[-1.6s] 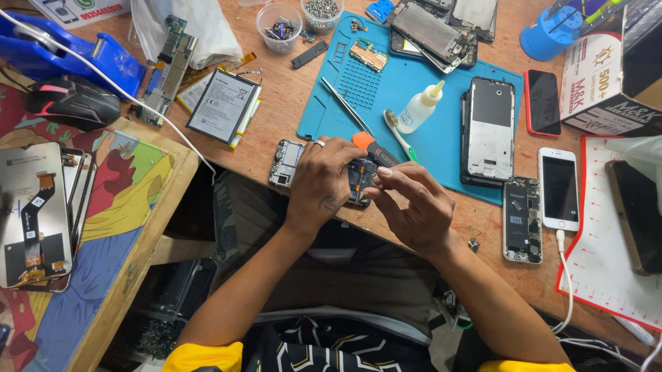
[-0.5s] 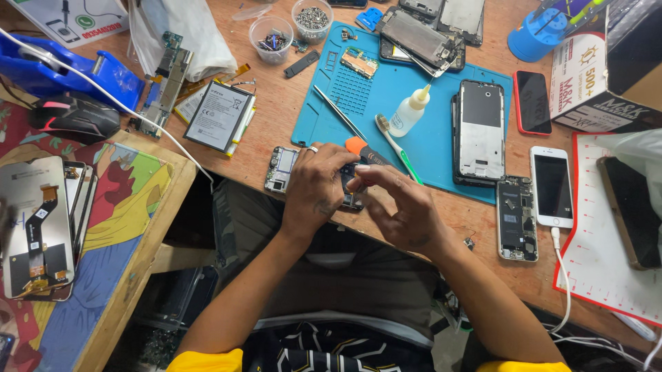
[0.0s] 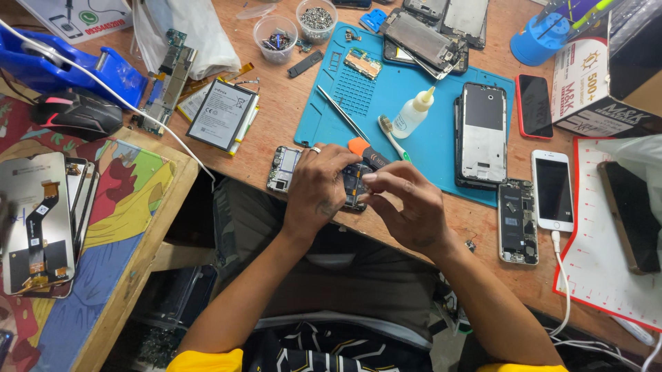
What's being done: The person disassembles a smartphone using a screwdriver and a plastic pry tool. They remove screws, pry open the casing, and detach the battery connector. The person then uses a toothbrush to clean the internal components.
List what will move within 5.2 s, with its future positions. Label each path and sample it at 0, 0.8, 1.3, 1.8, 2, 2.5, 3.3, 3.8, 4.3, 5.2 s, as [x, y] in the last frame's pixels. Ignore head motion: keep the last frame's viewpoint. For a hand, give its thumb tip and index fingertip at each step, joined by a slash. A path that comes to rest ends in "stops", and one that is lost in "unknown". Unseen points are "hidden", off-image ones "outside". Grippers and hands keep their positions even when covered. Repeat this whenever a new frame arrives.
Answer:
red-handled precision screwdriver: [367, 188] [367, 182] [379, 177] [400, 165] [408, 161] [412, 161] [396, 167] [377, 176] [385, 183] [383, 179]
opened smartphone with exposed internals: [313, 180] [313, 178] [314, 179] [318, 179] [318, 178] [327, 176] [327, 176] [318, 175] stops
left hand: [340, 168]/[357, 158] [339, 169]/[357, 159] [340, 171]/[359, 161] [369, 189]/[365, 183] [363, 179]/[362, 173] [312, 16]/[311, 14] [362, 152]/[379, 142] [353, 167]/[369, 154] stops
right hand: [364, 196]/[368, 171] [367, 195]/[370, 162] [381, 184]/[390, 153] [404, 167]/[428, 138] [411, 165]/[437, 135] [407, 169]/[431, 138] [386, 178]/[404, 145] [375, 188]/[383, 160] [374, 193]/[389, 165] [371, 194]/[387, 153]

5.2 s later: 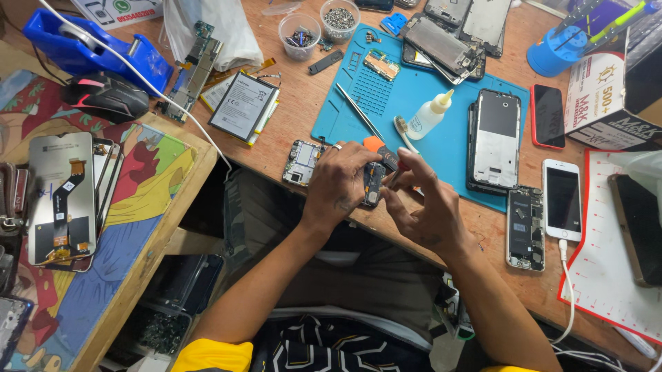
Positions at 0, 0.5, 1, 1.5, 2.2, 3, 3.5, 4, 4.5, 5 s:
red-handled precision screwdriver: [396, 178] [393, 179] [393, 179] [387, 187] [388, 192] [393, 190] [388, 181] [400, 175] [425, 166] [433, 165]
opened smartphone with exposed internals: [330, 175] [329, 175] [329, 174] [331, 174] [334, 175] [336, 174] [333, 173] [334, 173] [340, 171] [343, 172]
left hand: [364, 167]/[378, 156] [362, 164]/[377, 155] [362, 164]/[377, 155] [363, 164]/[377, 156] [363, 166]/[378, 159] [363, 167]/[378, 159] [361, 166]/[376, 158] [363, 169]/[377, 159] [378, 208]/[378, 201] [377, 209]/[378, 206]
right hand: [382, 192]/[402, 152] [380, 192]/[401, 156] [380, 191]/[400, 157] [372, 201]/[388, 172] [383, 204]/[388, 178] [384, 195]/[394, 172] [383, 195]/[397, 160] [384, 191]/[404, 152] [409, 177]/[444, 139] [418, 174]/[455, 138]

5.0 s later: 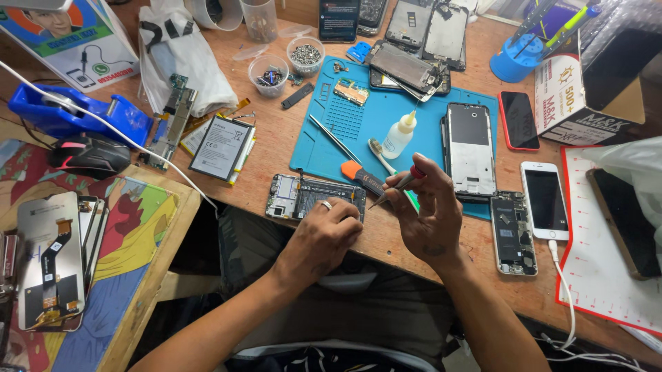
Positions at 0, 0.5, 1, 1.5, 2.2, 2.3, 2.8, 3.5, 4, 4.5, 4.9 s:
red-handled precision screwdriver: [399, 186] [398, 185] [376, 197] [367, 203] [368, 217] [368, 215] [399, 202] [376, 206] [374, 208] [373, 208] [370, 218]
left hand: [355, 233]/[355, 230] [356, 231]/[356, 225] [347, 224]/[346, 215] [348, 221]/[347, 214] [359, 238]/[358, 223] [361, 235]/[360, 223] [358, 235]/[357, 227] [348, 226]/[351, 220] [347, 226]/[350, 220] [348, 235]/[352, 222] [350, 234]/[351, 223]
right hand: [388, 195]/[414, 158] [388, 194]/[417, 156] [368, 213]/[378, 176] [362, 217]/[370, 181] [364, 224]/[369, 201] [364, 225]/[368, 199] [393, 211]/[420, 180] [372, 216]/[385, 185] [369, 220]/[379, 190] [366, 220]/[376, 192] [364, 225]/[371, 198]

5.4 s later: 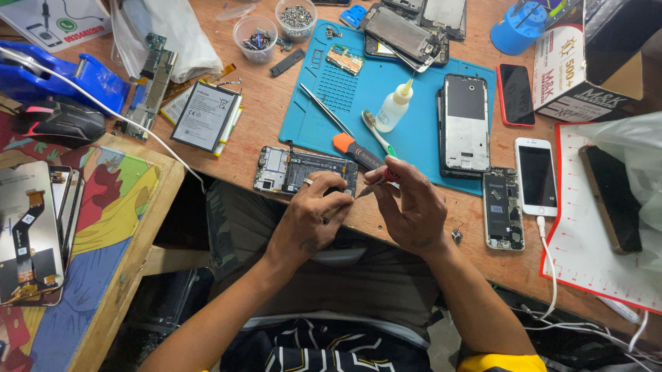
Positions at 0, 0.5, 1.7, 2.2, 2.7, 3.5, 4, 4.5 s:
opened smartphone with exposed internals: [306, 175] [308, 174] [308, 177] [311, 179] [315, 182] [314, 186] stops
small black plastic speaker cover: [352, 181] [352, 181] [352, 181] [352, 181] [352, 181] [352, 181] [343, 200] [341, 200]
left hand: [350, 207]/[352, 201] [346, 185]/[341, 182] [332, 203]/[324, 157] [334, 209]/[326, 162] [326, 199]/[325, 167] [321, 186]/[320, 171] [319, 179]/[317, 172] [318, 176]/[316, 171]
right hand: [377, 189]/[389, 159] [387, 183]/[405, 152] [367, 179]/[367, 149] [367, 180]/[370, 165] [373, 182]/[373, 166] [369, 196]/[363, 180] [359, 191]/[351, 184] [358, 193]/[365, 184]

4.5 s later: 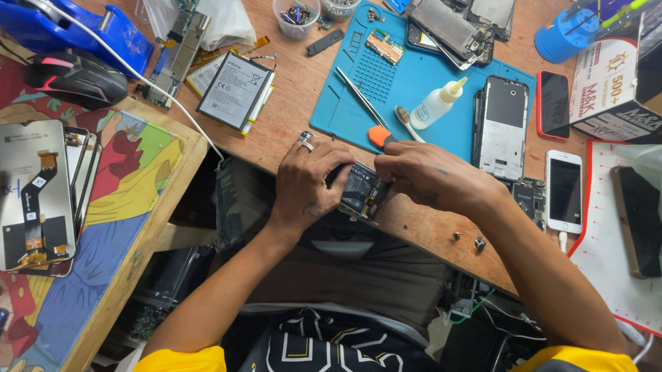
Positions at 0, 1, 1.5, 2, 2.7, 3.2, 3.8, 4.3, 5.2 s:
black phone battery: [354, 187] [354, 187] [354, 187] [354, 187] [354, 187] [354, 187] [354, 187] [348, 173] [339, 152]
small black plastic speaker cover: [380, 197] [390, 228] [313, 270] hidden hidden hidden hidden hidden hidden
left hand: [350, 166]/[349, 160] [351, 169]/[348, 161] [291, 266]/[288, 262] [132, 299]/[123, 293] [133, 250]/[124, 251] [134, 262]/[126, 262] [286, 211]/[283, 202] [328, 151]/[329, 136] [322, 150]/[315, 145]
right hand: [388, 188]/[397, 180] [385, 235]/[402, 220] [337, 286]/[345, 274] [343, 282]/[347, 275] [340, 282]/[344, 274] [369, 269]/[376, 263] [387, 190]/[394, 178] [385, 182]/[387, 177] [384, 182]/[394, 175]

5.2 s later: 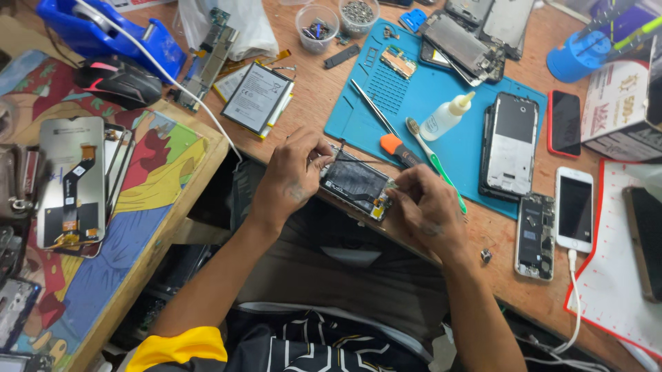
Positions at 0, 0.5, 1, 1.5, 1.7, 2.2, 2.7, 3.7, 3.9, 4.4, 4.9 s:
opened smartphone with exposed internals: [344, 179] [335, 178] [344, 166] [345, 165] [343, 167] [348, 184] [343, 185] [353, 186] stops
black phone battery: [348, 161] [220, 271] outside hidden hidden hidden hidden hidden hidden hidden hidden
small green circuit board: [384, 196] [384, 196] [384, 196] [384, 196] [384, 196] [384, 196] [384, 196] [384, 196] [384, 196] [392, 200] [404, 194]
left hand: [332, 158]/[326, 153] [201, 277]/[201, 273] outside outside outside outside [185, 310]/[174, 305] [333, 191]/[322, 176] [335, 191]/[323, 176] [335, 191]/[324, 179] [362, 205]/[357, 188]
right hand: [389, 192]/[399, 186] [379, 185]/[391, 180] [389, 178]/[399, 177] [388, 174]/[400, 175] [383, 174]/[395, 175] [390, 191]/[400, 188] [398, 189]/[402, 182] [387, 226]/[402, 190] [386, 222]/[401, 191] [391, 208]/[400, 188] [417, 190]/[412, 189]

